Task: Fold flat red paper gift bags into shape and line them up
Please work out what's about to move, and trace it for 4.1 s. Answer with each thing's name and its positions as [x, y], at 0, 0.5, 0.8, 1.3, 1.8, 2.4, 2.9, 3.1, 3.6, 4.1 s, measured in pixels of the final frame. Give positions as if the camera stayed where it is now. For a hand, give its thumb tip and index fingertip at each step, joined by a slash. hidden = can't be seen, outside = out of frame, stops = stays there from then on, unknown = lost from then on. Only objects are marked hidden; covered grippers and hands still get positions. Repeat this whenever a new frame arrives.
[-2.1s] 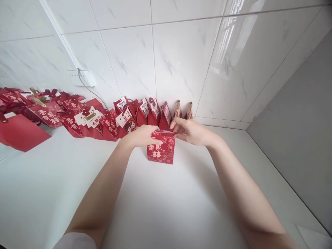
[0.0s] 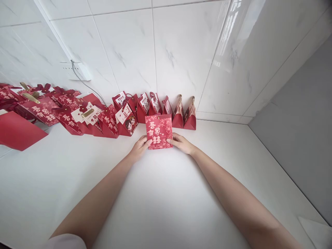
red floral gift bag with gold characters: [159, 132] [159, 132] [159, 131] [157, 129] [155, 132] [151, 131] [155, 137] [155, 137] [155, 135] [152, 137]
left hand: [152, 140]/[155, 137] [152, 141]/[155, 138] [152, 146]/[155, 140] [151, 141]/[145, 129] [149, 139]/[151, 131] [140, 134]/[148, 129] [138, 133]/[148, 130] [140, 134]/[150, 130] [142, 134]/[149, 131] [142, 134]/[135, 121]
right hand: [167, 139]/[164, 139] [168, 140]/[170, 147] [168, 139]/[168, 146] [165, 139]/[164, 135] [162, 143]/[168, 149] [161, 144]/[162, 135] [160, 150]/[160, 142] [161, 145]/[159, 144] [163, 141]/[162, 145] [160, 148]/[158, 146]

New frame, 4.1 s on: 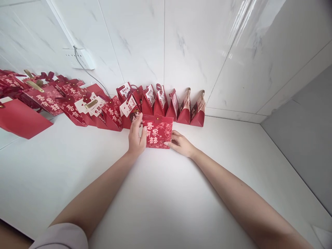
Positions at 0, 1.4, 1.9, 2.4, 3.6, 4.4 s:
red floral gift bag with gold characters: [157, 132] [158, 130] [159, 128] [159, 127] [162, 131] [165, 125]
left hand: [146, 128]/[140, 114] [150, 129]/[147, 120] unknown
right hand: [165, 143]/[163, 141] [167, 139]/[167, 143] [169, 137]/[167, 140] [168, 144]/[168, 140] [176, 126]/[176, 143] unknown

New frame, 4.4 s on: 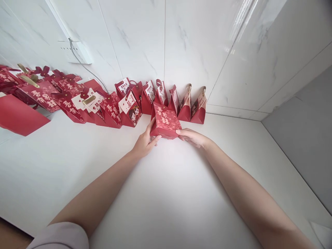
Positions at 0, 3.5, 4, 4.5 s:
red floral gift bag with gold characters: [165, 122] hidden outside outside

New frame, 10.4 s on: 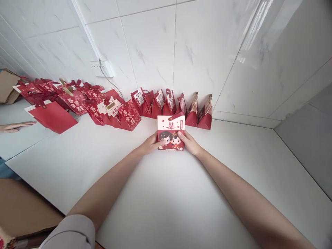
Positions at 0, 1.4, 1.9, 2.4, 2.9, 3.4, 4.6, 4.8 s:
left hand: [166, 142]/[167, 133] [161, 132]/[164, 136] [161, 133]/[165, 137] [161, 133]/[165, 138] [160, 131]/[164, 136] [165, 142]/[162, 138] stops
right hand: [177, 134]/[174, 130] [177, 137]/[173, 135] [176, 137]/[173, 136] [176, 137]/[173, 136] [176, 140]/[174, 133] [175, 140]/[176, 136] stops

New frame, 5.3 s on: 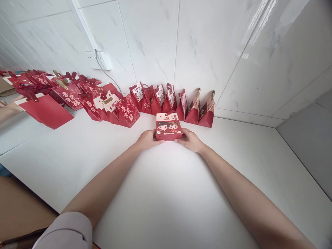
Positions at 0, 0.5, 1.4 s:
left hand: [164, 142]/[163, 134] [164, 142]/[163, 134] [159, 132]/[161, 129]
right hand: [175, 140]/[175, 134] [175, 140]/[175, 134] [180, 139]/[182, 139]

